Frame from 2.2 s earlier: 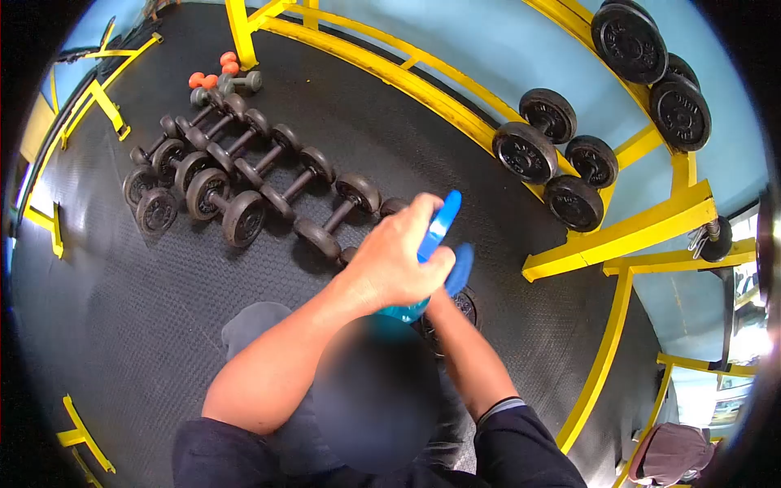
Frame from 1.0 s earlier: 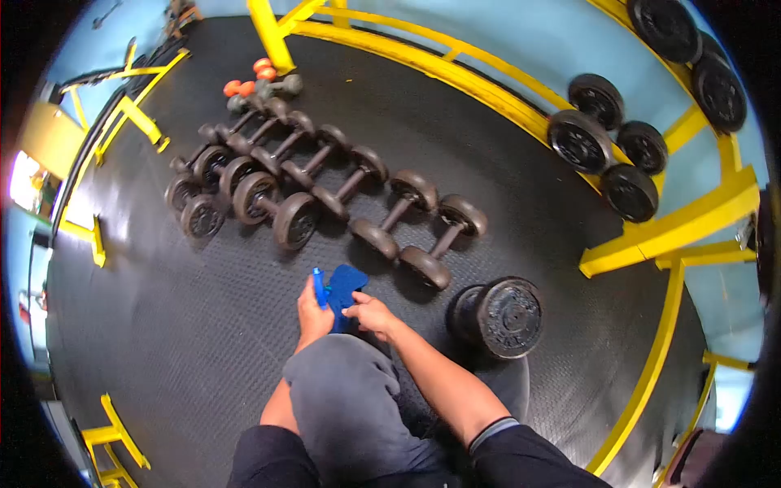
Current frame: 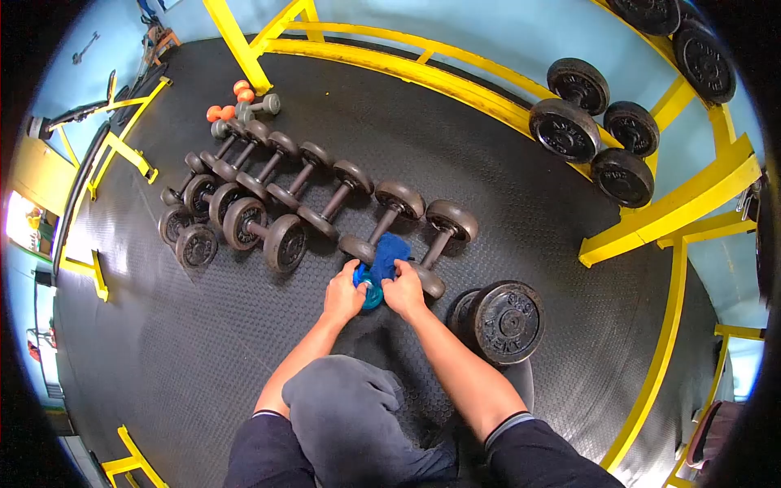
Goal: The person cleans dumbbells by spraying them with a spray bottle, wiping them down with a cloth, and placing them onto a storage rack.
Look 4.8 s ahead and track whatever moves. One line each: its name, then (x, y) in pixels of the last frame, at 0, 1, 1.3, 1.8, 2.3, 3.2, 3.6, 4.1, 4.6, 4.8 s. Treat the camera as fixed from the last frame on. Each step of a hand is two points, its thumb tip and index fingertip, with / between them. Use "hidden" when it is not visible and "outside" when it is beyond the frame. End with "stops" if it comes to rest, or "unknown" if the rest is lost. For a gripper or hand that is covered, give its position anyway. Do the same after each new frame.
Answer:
large black dumbbell: (497, 322) (494, 310) (487, 309) (466, 291) (484, 314) (487, 356) (551, 153) hidden outside outside
left hand: (366, 287)/(356, 261) (469, 319)/(472, 277) (460, 354)/(452, 321) (432, 364)/(416, 347) (465, 317)/(438, 319) (424, 339)/(401, 342) (294, 290)/(278, 283) (230, 89)/(201, 150) outside outside
right hand: (386, 281)/(397, 262) (504, 297)/(522, 277) (503, 300)/(519, 277) (488, 278)/(501, 272) (475, 295)/(497, 296) (472, 357)/(480, 360) (510, 172)/(530, 172) outside outside outside

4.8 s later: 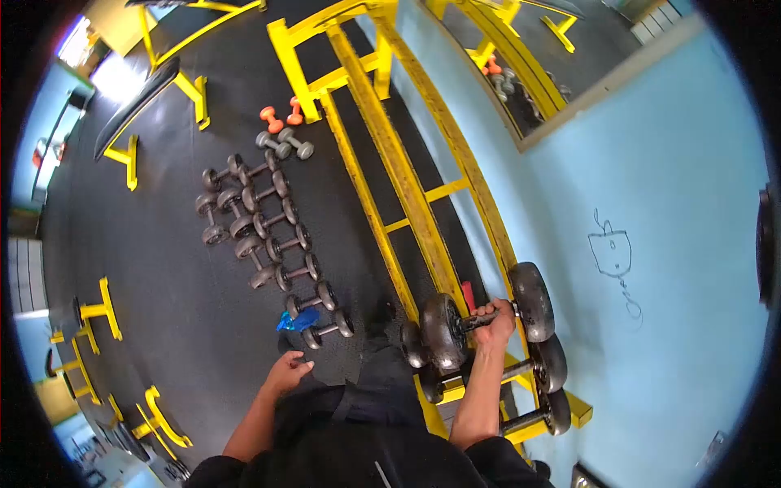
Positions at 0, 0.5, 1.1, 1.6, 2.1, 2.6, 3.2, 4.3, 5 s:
large black dumbbell: (487, 318) (494, 308) stops
left hand: (311, 365)/(299, 355) (313, 365)/(301, 358) (282, 350)/(277, 339) (256, 382)/(256, 368) (277, 418)/(278, 402) (244, 400)/(243, 387) (267, 334)/(269, 320) (238, 329)/(239, 310) (233, 313)/(232, 297)
right hand: (497, 298)/(496, 305) (501, 290)/(502, 299) (480, 333)/(501, 332) (307, 394)/(312, 382) (314, 442)/(321, 427) (282, 429)/(287, 420) (296, 332)/(308, 323) (312, 332)/(319, 329) (304, 327)/(312, 326)

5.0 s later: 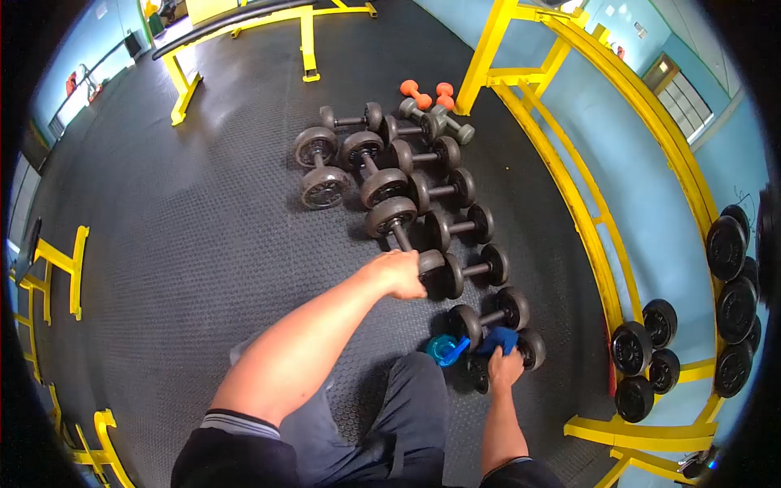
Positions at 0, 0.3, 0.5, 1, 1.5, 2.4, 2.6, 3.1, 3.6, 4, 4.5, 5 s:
blue spray bottle: (445, 350) (445, 350) (445, 350) (445, 350) (445, 350) (451, 347) (468, 349) (458, 360) (351, 399) (354, 415) (320, 393) (316, 373)
blue cloth: (499, 340) (503, 349) (503, 352) (501, 355) (503, 353) (502, 353) (502, 350) (504, 348) (504, 348) (504, 347) (395, 329) (375, 300)
brownish-black dumbbell: (404, 242) (397, 244) (393, 246) (384, 310) (369, 343) (367, 324) stops
left hand: (423, 297)/(410, 268) (429, 284)/(412, 250) (429, 278)/(419, 254) (409, 311)/(406, 296) (387, 343)/(384, 328) (453, 353)/(448, 341) (471, 351)/(468, 340) (464, 367)/(460, 330) (360, 374)/(363, 361) (370, 391)/(366, 375) (335, 365)/(327, 345) (321, 340)/(312, 322)
right hand: (501, 349)/(508, 348) (500, 357)/(502, 362) (498, 361)/(500, 363) (496, 363)/(499, 364) (496, 359)/(499, 363) (499, 360)/(502, 362) (500, 357)/(504, 363) (503, 352)/(504, 358) (502, 352)/(504, 359) (503, 351)/(506, 360) (397, 334)/(405, 317) (370, 316)/(374, 303)

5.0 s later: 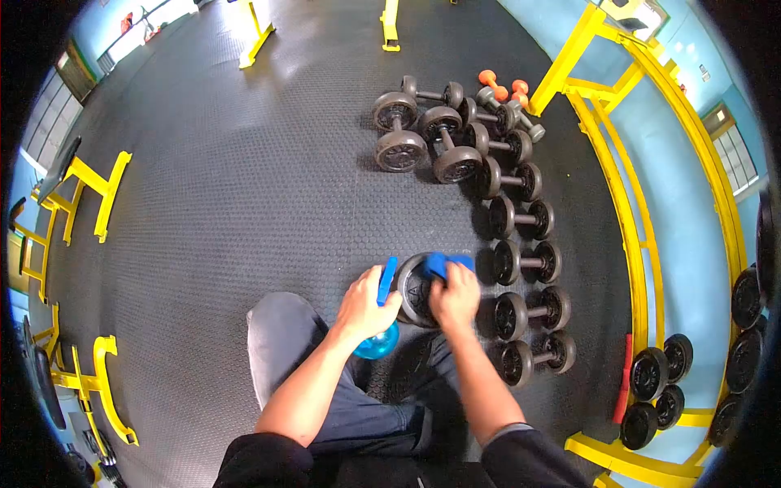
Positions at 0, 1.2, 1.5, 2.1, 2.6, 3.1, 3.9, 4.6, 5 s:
blue spray bottle: (378, 327) (355, 297) (366, 302) (376, 309) (375, 279) (354, 262) (356, 274) stops
blue cloth: (448, 265) (393, 290) (429, 325) (468, 279) (467, 289) (465, 302) (421, 309) (413, 315) (394, 312)
brownish-black dumbbell: (423, 290) (423, 290) (423, 290) (423, 290) (423, 290) (423, 290) (429, 312) (415, 326) (418, 321)
left hand: (393, 292)/(387, 273) (356, 265)/(341, 243) (366, 269)/(358, 248) (385, 281)/(373, 256) (386, 270)/(364, 241) (363, 267)/(352, 241) (443, 296)/(433, 295) (419, 337)/(417, 327) (427, 332)/(408, 294)
right hand: (440, 280)/(447, 268) (384, 332)/(389, 320) (432, 357)/(427, 346) (472, 283)/(466, 281) (474, 285)/(467, 283) (480, 294)/(470, 296) (420, 298)/(405, 303) (405, 317)/(403, 327) (385, 307)/(372, 314)

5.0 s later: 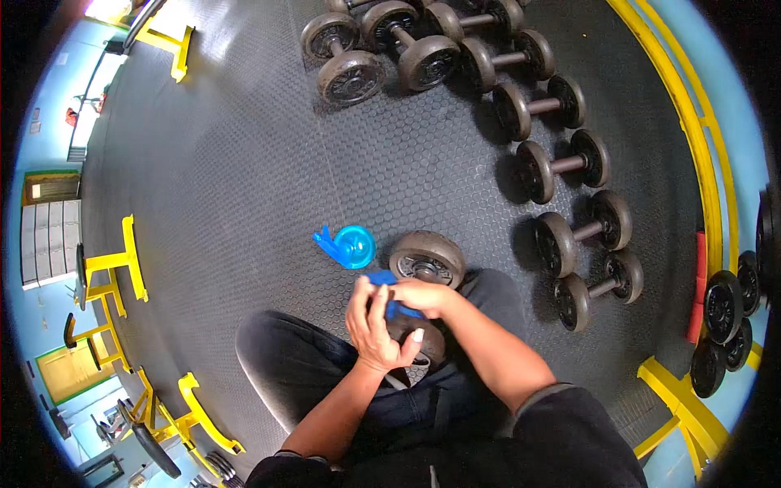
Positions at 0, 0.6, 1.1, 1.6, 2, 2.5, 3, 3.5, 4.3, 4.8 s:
blue cloth: (390, 293) (441, 312) (432, 277) (424, 244) (440, 280) (393, 247) (434, 235) (422, 237) (402, 270) (477, 247)
brownish-black dumbbell: (417, 303) (415, 287) (417, 281) (406, 291) (409, 288) (396, 296) (391, 290) (388, 290) (400, 296) (402, 290)
left hand: (420, 328)/(382, 288) (400, 290)/(372, 252) (397, 268)/(392, 252) (385, 288)/(382, 280) (391, 284)/(386, 277) (396, 303)/(385, 291) (395, 311)/(385, 298) (389, 313)/(380, 299) (389, 308)/(382, 296) (390, 308)/(383, 294)
right hand: (374, 294)/(368, 300) (444, 304)/(433, 309) (399, 275)/(383, 286) (425, 279)/(415, 254) (412, 313)/(407, 295) (418, 276)/(411, 269) (435, 250)/(428, 232) (419, 260)/(421, 224) (422, 316)/(414, 293) (463, 249)/(479, 255)

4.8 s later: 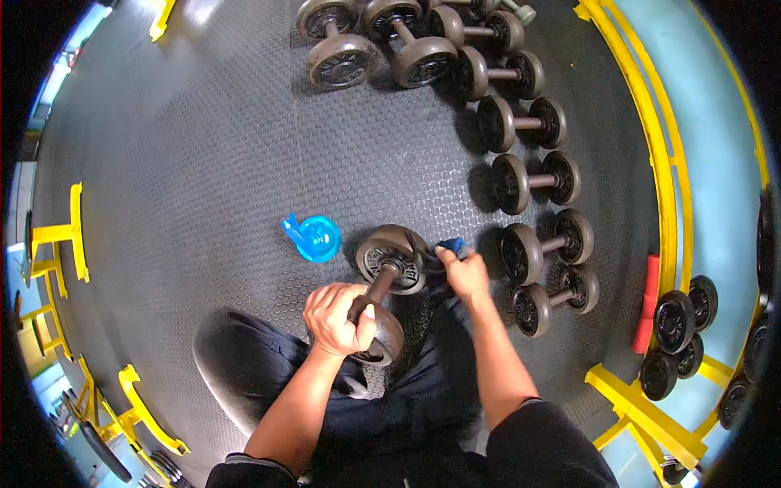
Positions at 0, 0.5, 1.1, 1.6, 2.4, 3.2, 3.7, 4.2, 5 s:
blue spray bottle: (315, 238) (315, 238) (315, 238) (315, 238) (315, 238) (299, 258) (333, 385) (359, 351) (368, 335)
blue cloth: (451, 250) (433, 282) (379, 290) (435, 278) (526, 255) (466, 253) (467, 256) (495, 283) (446, 286)
brownish-black dumbbell: (381, 289) (393, 305) (395, 311) (433, 247) (427, 258) stops
left hand: (371, 307)/(364, 292) (386, 333)/(378, 324) (395, 350)/(386, 343) (369, 264)/(379, 238) (329, 276)/(294, 259) (295, 288)/(247, 259) (309, 384)/(297, 348) (399, 325)/(389, 300) (401, 328)/(381, 249)
right hand: (439, 251)/(450, 258) (437, 266)/(414, 271) (392, 281)/(376, 276) (421, 241)/(414, 220) (509, 266)/(528, 248) (428, 275)/(462, 252) (429, 276)/(462, 253) (482, 279)/(500, 268) (414, 332)/(432, 295)

